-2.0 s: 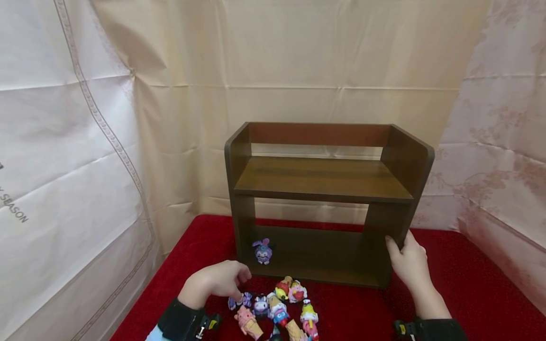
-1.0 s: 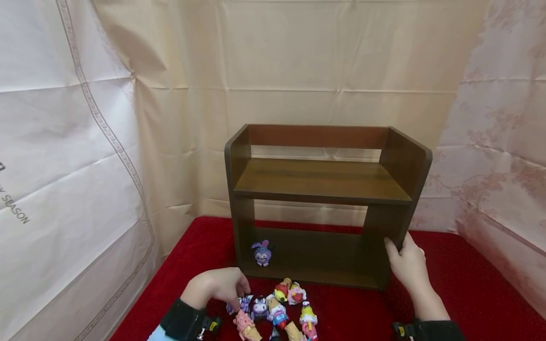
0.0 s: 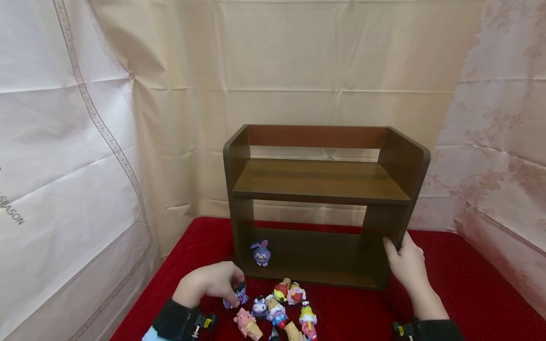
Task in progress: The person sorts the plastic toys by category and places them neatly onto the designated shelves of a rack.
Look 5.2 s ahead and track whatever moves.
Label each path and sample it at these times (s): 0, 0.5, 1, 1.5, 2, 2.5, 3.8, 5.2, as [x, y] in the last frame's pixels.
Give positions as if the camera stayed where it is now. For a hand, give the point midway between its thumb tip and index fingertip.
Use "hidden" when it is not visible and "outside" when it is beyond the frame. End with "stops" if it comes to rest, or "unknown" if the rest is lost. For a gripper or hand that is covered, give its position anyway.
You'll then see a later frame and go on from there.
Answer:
black and purple figurine with striped bow: [237, 296] [244, 285] [250, 275] [252, 265] [252, 259] [253, 254] [265, 255] [282, 246]
left hand: [242, 297] [249, 286] [254, 277] [254, 268] [257, 261] [258, 255] [269, 254] [288, 245]

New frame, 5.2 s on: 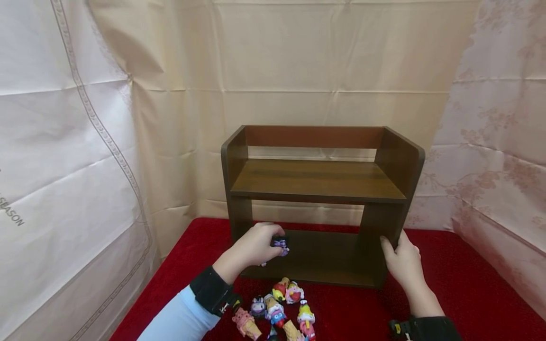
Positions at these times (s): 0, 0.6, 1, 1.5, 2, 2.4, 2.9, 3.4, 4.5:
black and purple figurine with striped bow: [280, 245] [286, 246] [287, 247] [289, 249] [290, 252] [292, 254] stops
left hand: [286, 244] [291, 245] [290, 245] [293, 248] [293, 252] [294, 255] [293, 257] [293, 257] [295, 248]

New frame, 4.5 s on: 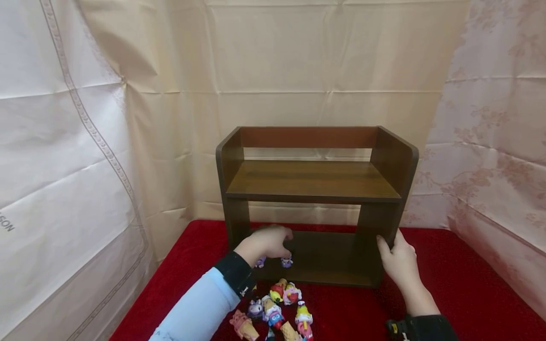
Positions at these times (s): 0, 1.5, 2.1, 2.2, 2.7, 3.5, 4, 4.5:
left hand: [292, 249] [274, 261] [266, 273] [265, 278] [257, 295] [260, 305] stops

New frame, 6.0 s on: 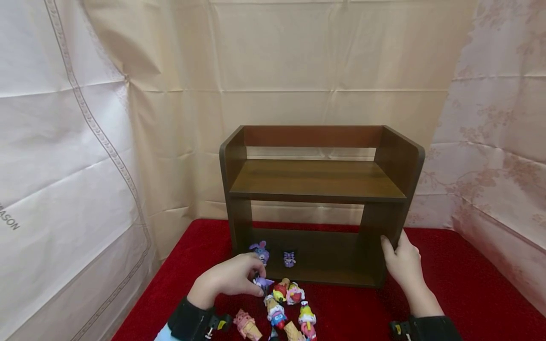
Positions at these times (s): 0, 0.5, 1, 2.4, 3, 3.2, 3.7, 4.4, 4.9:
purple pointy-eared figurine with white face: [263, 283] [266, 275] [269, 262] [272, 253] [270, 255] [269, 254] [271, 256] [286, 255] [298, 246]
left hand: [264, 287] [268, 276] [273, 266] [273, 257] [274, 258] [274, 257] [275, 258] [290, 257] [302, 246]

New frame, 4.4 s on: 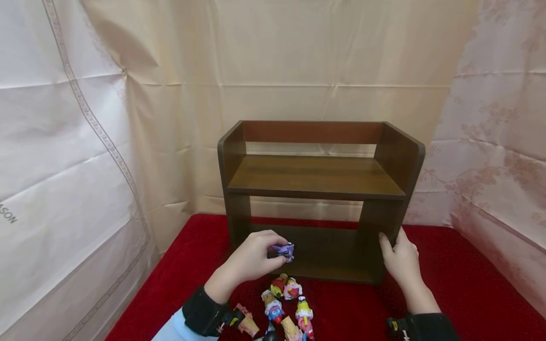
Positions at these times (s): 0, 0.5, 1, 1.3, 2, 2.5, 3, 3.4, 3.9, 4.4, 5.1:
purple pointy-eared figurine with white face: [284, 251] [296, 243] [306, 241] [310, 241] [314, 244] [317, 248] [320, 250] [322, 253] stops
left hand: [288, 253] [300, 243] [310, 242] [313, 243] [315, 248] [315, 254] [315, 255] stops

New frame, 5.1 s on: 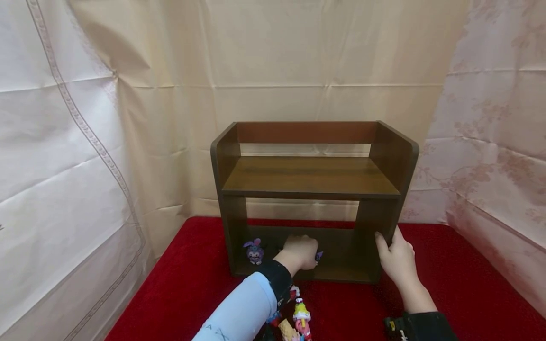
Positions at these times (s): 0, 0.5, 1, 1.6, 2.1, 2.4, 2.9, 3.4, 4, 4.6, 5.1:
left hand: [313, 260] [314, 253] [313, 244] [301, 255] [285, 271] [277, 281] [271, 298] [270, 319] [269, 335] outside outside

